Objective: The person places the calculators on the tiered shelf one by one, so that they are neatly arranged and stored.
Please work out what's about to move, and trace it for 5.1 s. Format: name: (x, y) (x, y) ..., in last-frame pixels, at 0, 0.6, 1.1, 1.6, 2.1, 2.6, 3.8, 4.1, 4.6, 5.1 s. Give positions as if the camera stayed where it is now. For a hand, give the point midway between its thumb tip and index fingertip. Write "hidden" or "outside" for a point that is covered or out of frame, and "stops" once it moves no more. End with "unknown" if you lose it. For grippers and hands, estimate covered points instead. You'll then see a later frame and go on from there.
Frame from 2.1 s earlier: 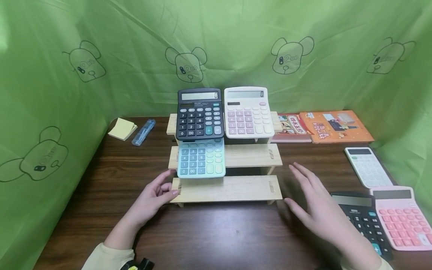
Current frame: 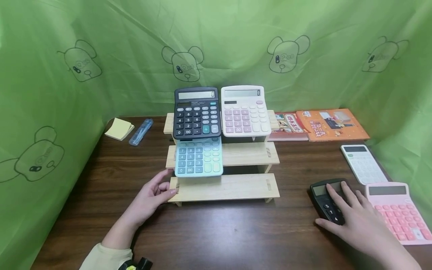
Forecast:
black calculator: (343, 211) (337, 202) (330, 193) (324, 182) (307, 170) (292, 165) (263, 166) (256, 164) (256, 164) (248, 158)
right hand: (324, 203) (325, 196) (319, 191) (315, 184) (297, 177) (284, 174) (254, 173) (249, 169) (249, 175) (252, 171)

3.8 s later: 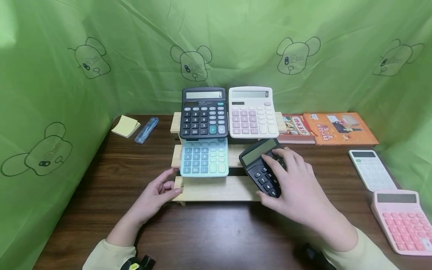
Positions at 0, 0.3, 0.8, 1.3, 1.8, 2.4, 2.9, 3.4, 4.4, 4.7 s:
black calculator: (271, 170) (264, 167) (264, 168) (256, 162) (254, 158) (253, 154) stops
right hand: (260, 175) (255, 172) (255, 178) (258, 174) (253, 173) (255, 169) (253, 168) (253, 167) (259, 167) (260, 168)

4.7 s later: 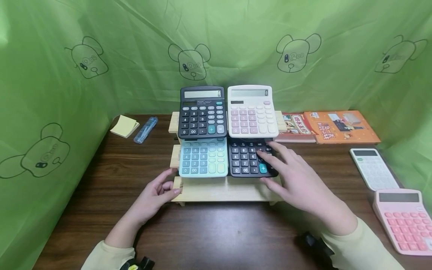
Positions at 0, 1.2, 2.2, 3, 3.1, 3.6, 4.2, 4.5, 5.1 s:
slim white calculator: (375, 170) (375, 170) (374, 168) (358, 169) (355, 169) (338, 168) (323, 166) (320, 166) (310, 174)
right hand: (260, 168) (314, 144) (358, 149) (343, 155) (340, 156) (323, 157) (312, 161) (310, 161) (301, 167)

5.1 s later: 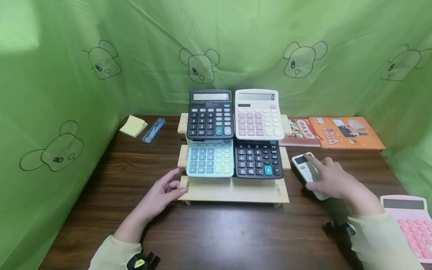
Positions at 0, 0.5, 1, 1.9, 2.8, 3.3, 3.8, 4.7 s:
slim white calculator: (315, 176) (309, 188) (304, 202) (286, 209) (255, 205) (238, 202) (223, 195) (213, 191)
right hand: (306, 170) (302, 184) (298, 198) (281, 211) (249, 217) (240, 215) (230, 211) (219, 209)

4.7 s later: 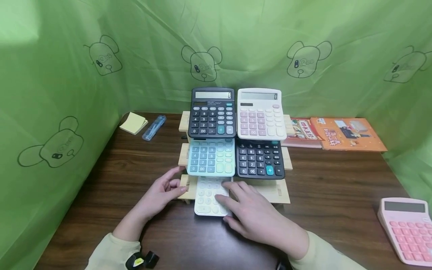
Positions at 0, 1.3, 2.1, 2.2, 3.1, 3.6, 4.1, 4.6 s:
pink calculator: (412, 230) (412, 230) (412, 230) (412, 230) (412, 229) (400, 224) (380, 223) (340, 217)
right hand: (219, 209) (257, 215) (305, 206) (316, 203) (392, 209) (383, 204) (361, 205) (321, 206)

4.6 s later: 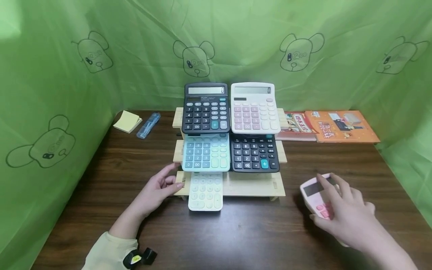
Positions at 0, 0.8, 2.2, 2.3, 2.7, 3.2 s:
pink calculator: (333, 208) (287, 205) (254, 189) (253, 187) (253, 181) (253, 179)
right hand: (315, 198) (268, 203) (254, 203) (252, 201) (252, 195) (252, 194)

